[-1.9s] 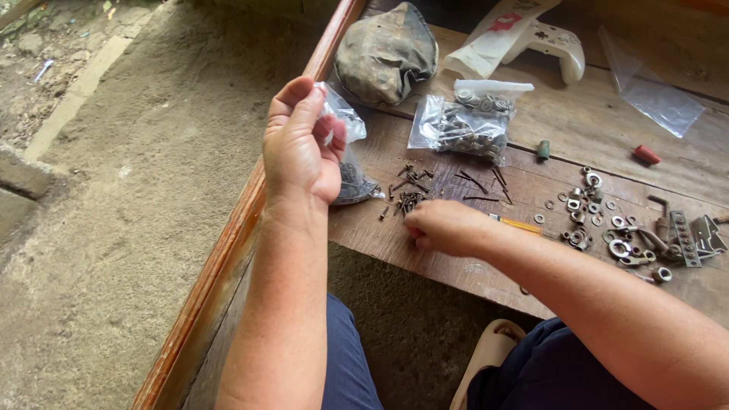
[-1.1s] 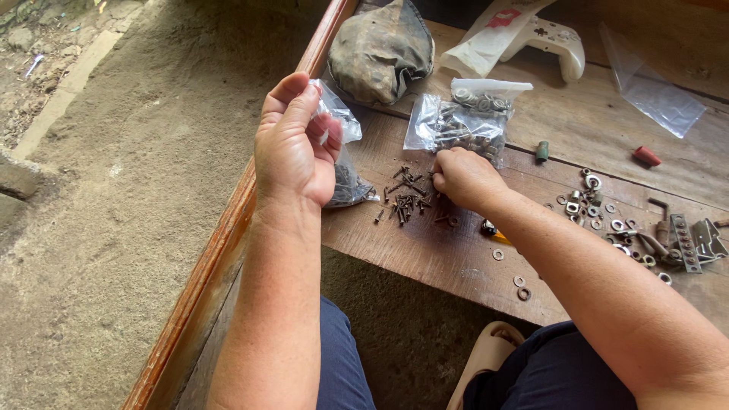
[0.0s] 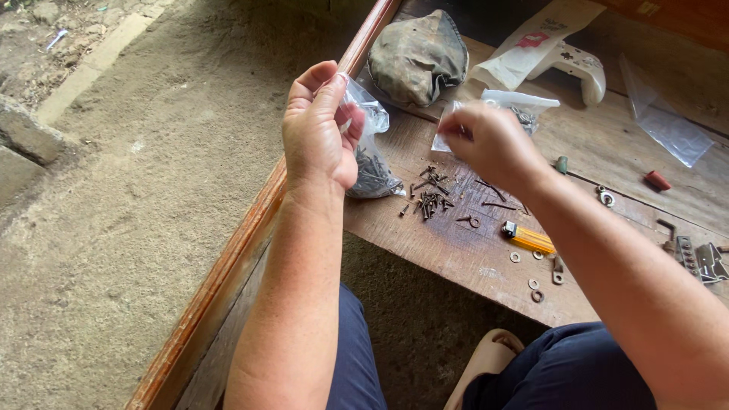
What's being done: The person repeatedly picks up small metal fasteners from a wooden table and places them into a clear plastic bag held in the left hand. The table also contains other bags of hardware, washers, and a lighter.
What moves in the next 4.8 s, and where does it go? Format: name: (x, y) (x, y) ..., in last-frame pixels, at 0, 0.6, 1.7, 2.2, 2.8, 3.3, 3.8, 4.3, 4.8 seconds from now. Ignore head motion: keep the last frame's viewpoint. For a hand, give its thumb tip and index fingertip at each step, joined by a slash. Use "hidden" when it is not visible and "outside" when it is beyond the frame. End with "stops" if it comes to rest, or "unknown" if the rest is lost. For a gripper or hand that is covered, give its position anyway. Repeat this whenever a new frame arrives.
clear plastic bag of nails: (367, 148) (388, 141) (385, 142) (388, 142) (388, 143) (377, 151) (370, 158) (376, 145) (384, 142)
left hand: (338, 76)/(329, 69) (371, 76)/(362, 68) (365, 78)/(357, 67) (368, 82)/(358, 72) (365, 80)/(355, 69) (348, 75)/(342, 68) (343, 75)/(337, 67) (356, 75)/(349, 68) (363, 77)/(355, 68)
right hand: (443, 138)/(439, 132) (448, 176)/(452, 177) (461, 194)/(470, 187) (487, 146)/(490, 144) (457, 173)/(459, 170) (375, 102)/(354, 97) (365, 112)/(354, 91) (448, 161)/(448, 158) (447, 184)/(444, 178)

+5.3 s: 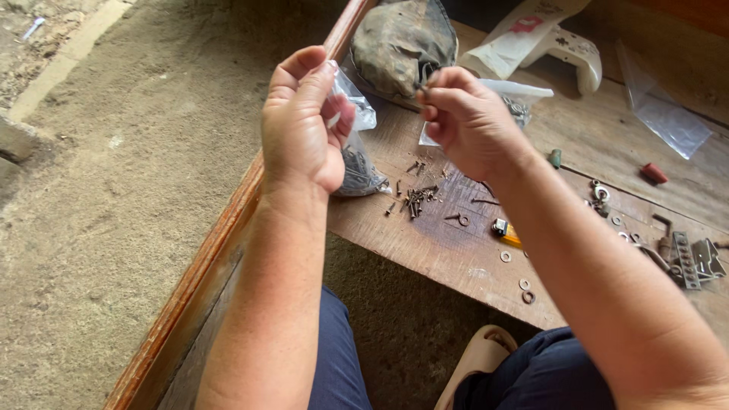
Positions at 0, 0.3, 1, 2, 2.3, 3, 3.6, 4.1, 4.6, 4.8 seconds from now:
clear plastic bag of nails: (354, 140) (345, 144) (350, 143) (349, 143) (354, 141) (344, 142) (336, 146) (344, 143) (352, 142) (351, 143)
pinch of small dark screws: (424, 91) (334, 100) hidden hidden hidden hidden hidden hidden hidden hidden
left hand: (329, 66)/(322, 59) (310, 65)/(301, 55) (327, 66)/(321, 59) (320, 70)/(315, 59) (326, 69)/(319, 59) (307, 68)/(302, 61) (295, 64)/(287, 55) (314, 65)/(309, 56) (323, 70)/(314, 61) (321, 71)/(313, 62)
right hand: (431, 97)/(438, 93) (344, 106)/(337, 101) (431, 182)/(432, 177) (445, 142)/(444, 132) (423, 165)/(417, 161) (435, 165)/(433, 168) (333, 98)/(316, 81) (422, 172)/(420, 167) (429, 164)/(421, 155) (420, 196)/(411, 183)

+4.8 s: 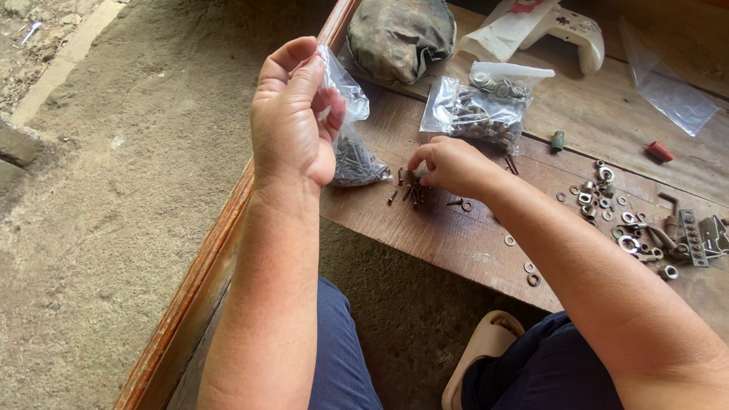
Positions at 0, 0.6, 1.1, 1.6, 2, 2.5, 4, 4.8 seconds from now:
clear plastic bag of nails: (349, 129) (347, 129) (347, 127) (336, 137) (347, 132) (356, 128) (339, 134) (357, 127)
left hand: (316, 56)/(308, 47) (313, 56)/(305, 47) (313, 55)/(307, 46) (295, 52)/(288, 43) (318, 51)/(313, 43) (328, 53)/(320, 46) (288, 57)/(283, 45) (328, 56)/(322, 45)
right hand: (422, 183)/(412, 170) (431, 180)/(433, 178) (363, 82)/(361, 74) (336, 78)/(326, 52) (438, 171)/(441, 165) (433, 146)/(434, 138) (342, 84)/(313, 68) (424, 185)/(413, 189)

